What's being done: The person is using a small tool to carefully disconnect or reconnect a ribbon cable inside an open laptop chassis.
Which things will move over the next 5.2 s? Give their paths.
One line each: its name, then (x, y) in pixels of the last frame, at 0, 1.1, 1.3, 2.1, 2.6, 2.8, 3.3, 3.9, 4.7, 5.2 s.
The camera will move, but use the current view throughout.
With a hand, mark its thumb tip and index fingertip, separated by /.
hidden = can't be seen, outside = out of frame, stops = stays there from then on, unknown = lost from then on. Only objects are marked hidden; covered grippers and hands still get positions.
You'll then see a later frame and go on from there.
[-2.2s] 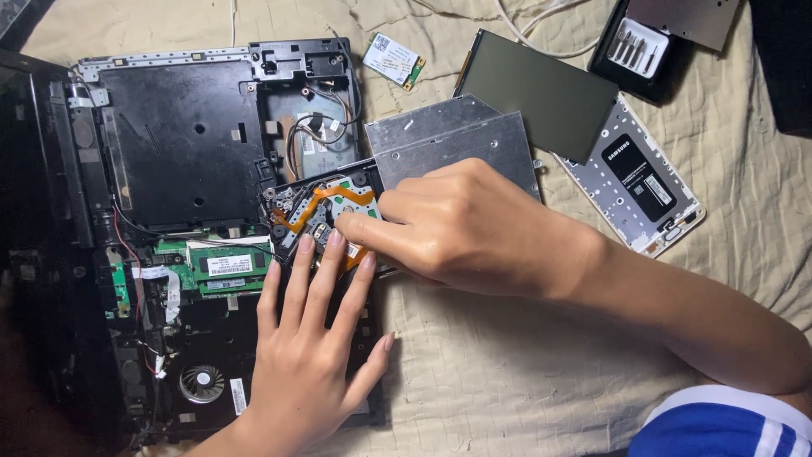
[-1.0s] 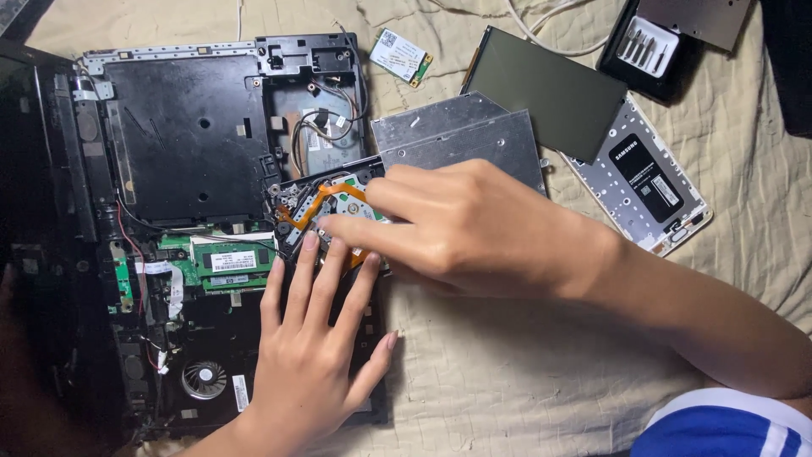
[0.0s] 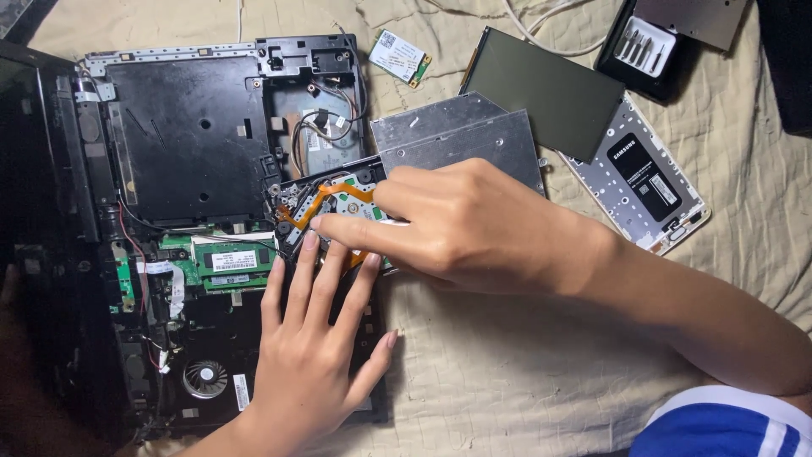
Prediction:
right hand: (378, 236)/(321, 219) (385, 229)/(352, 213) stops

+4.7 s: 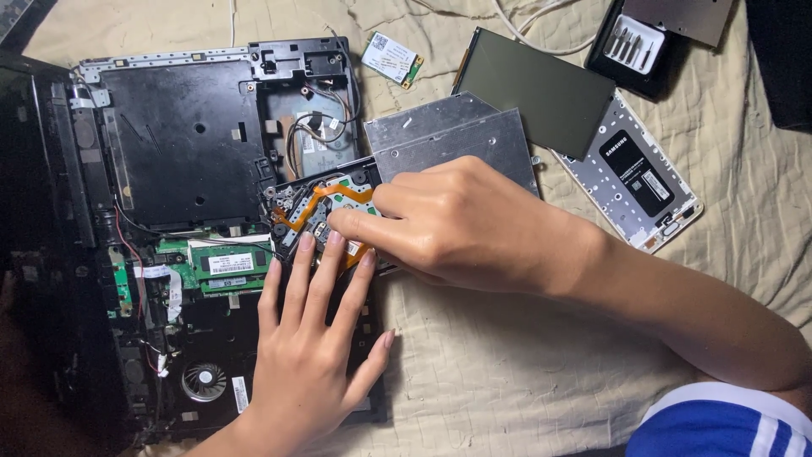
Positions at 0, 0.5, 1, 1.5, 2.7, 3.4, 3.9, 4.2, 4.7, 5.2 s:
white pen-shaped precision screwdriver: hidden hidden hidden hidden hidden hidden hidden (381, 185) (400, 186) (405, 182)
left hand: (393, 336)/(369, 255) (392, 336)/(370, 254) (393, 336)/(371, 255) (395, 335)/(371, 254) (400, 331)/(373, 249) (402, 302)/(366, 238) (394, 307)/(364, 235) (389, 307)/(363, 229) (394, 315)/(364, 241) (390, 308)/(355, 243)
right hand: (380, 229)/(344, 211) (380, 230)/(344, 213) (380, 231)/(350, 213) (379, 230)/(355, 216) (380, 236)/(348, 217) (362, 225)/(388, 234) (368, 227)/(340, 210) (378, 199)/(334, 166) (382, 199)/(357, 167) (381, 198)/(358, 166)

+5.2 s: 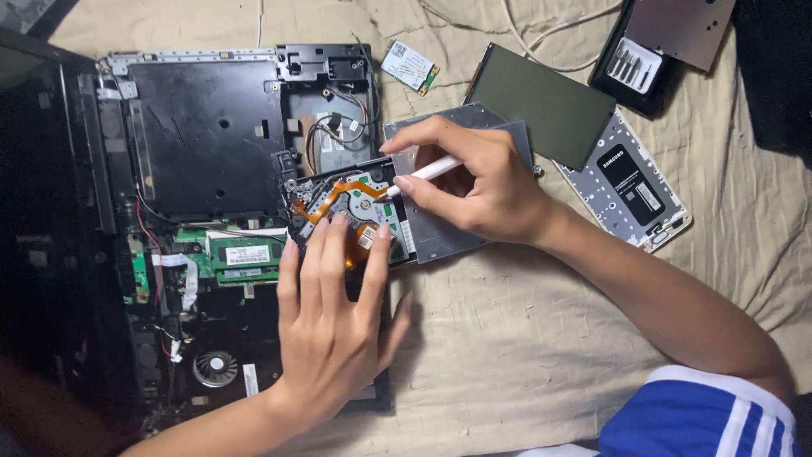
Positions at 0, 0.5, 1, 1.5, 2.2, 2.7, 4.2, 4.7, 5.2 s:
right hand: (407, 185)/(391, 153) (410, 183)/(394, 151) (407, 182)/(393, 151) (409, 183)/(395, 152) (409, 184)/(394, 155) (408, 184)/(394, 165) stops

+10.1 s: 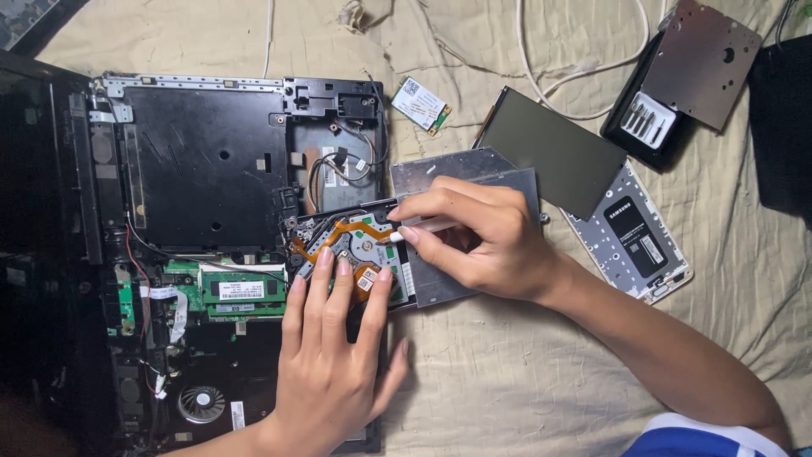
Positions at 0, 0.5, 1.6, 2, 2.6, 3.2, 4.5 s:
white pen-shaped precision screwdriver: (431, 226) (431, 226) (391, 245) (398, 239) (397, 240) (396, 241) (392, 245)
right hand: (414, 234)/(402, 224) (415, 235)/(401, 222) (385, 252)/(376, 244) (377, 257)/(332, 233) (391, 259)/(338, 233) (389, 252)/(342, 233) (381, 253)/(334, 239)

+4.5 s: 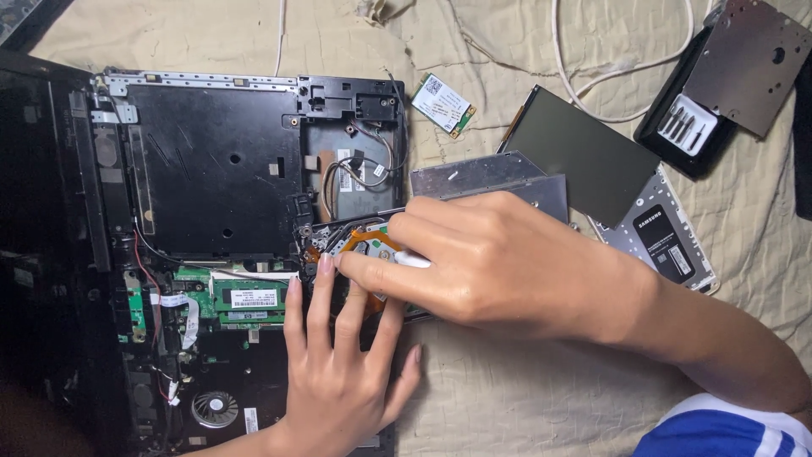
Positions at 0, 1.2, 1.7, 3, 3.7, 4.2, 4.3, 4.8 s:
right hand: (399, 268)/(351, 254) (403, 279)/(352, 255) (407, 277)/(359, 255) (409, 280)/(362, 257) stops

